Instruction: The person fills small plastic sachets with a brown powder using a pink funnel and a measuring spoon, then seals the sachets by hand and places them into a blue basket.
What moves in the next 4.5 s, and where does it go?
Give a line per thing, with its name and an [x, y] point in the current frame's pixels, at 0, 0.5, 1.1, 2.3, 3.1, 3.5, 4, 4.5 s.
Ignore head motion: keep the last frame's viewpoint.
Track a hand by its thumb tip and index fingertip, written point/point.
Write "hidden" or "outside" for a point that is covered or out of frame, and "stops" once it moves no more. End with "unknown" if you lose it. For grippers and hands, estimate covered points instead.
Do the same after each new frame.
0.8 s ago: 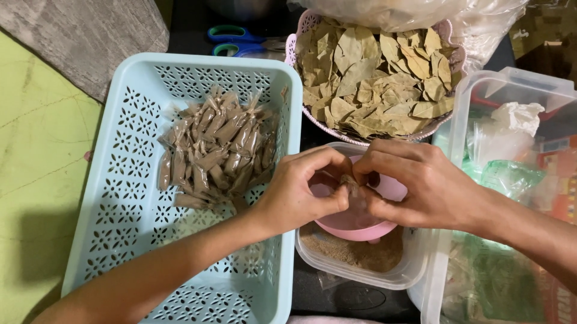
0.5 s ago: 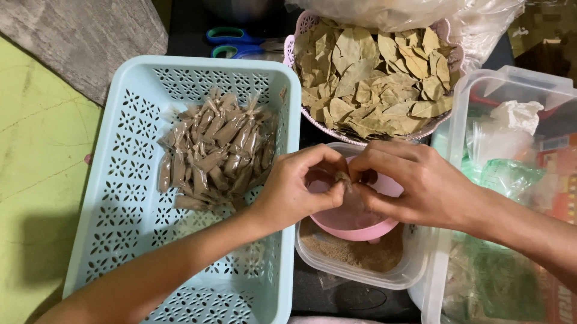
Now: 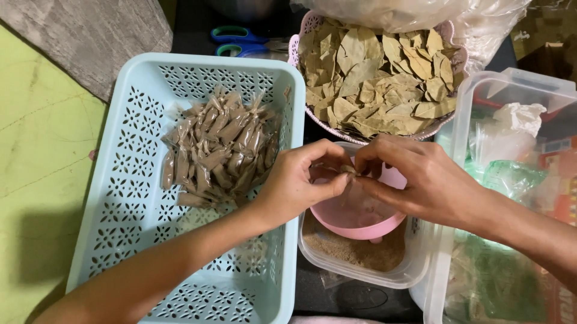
small plastic sachet of brown powder: [346, 177] [343, 184] [341, 190] [349, 180] [344, 188] [350, 192] [351, 191] [350, 186]
left hand: [349, 179]/[353, 165] [347, 178]/[353, 170] [348, 176]/[350, 168] [350, 179]/[354, 172] [353, 180]/[359, 167] [351, 181]/[358, 175] [353, 189]/[359, 185] [352, 193]/[354, 183]
right hand: [361, 182]/[356, 164] [357, 188]/[352, 172] [354, 184]/[350, 165] [359, 182]/[353, 176] [366, 179]/[354, 160] [369, 174]/[362, 163] [366, 185]/[359, 172] [363, 189]/[358, 172]

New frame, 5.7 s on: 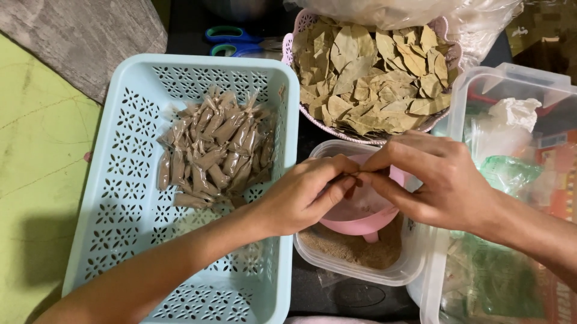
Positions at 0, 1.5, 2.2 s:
left hand: [351, 186]/[360, 184] [348, 198]/[364, 172] [353, 191]/[353, 181]

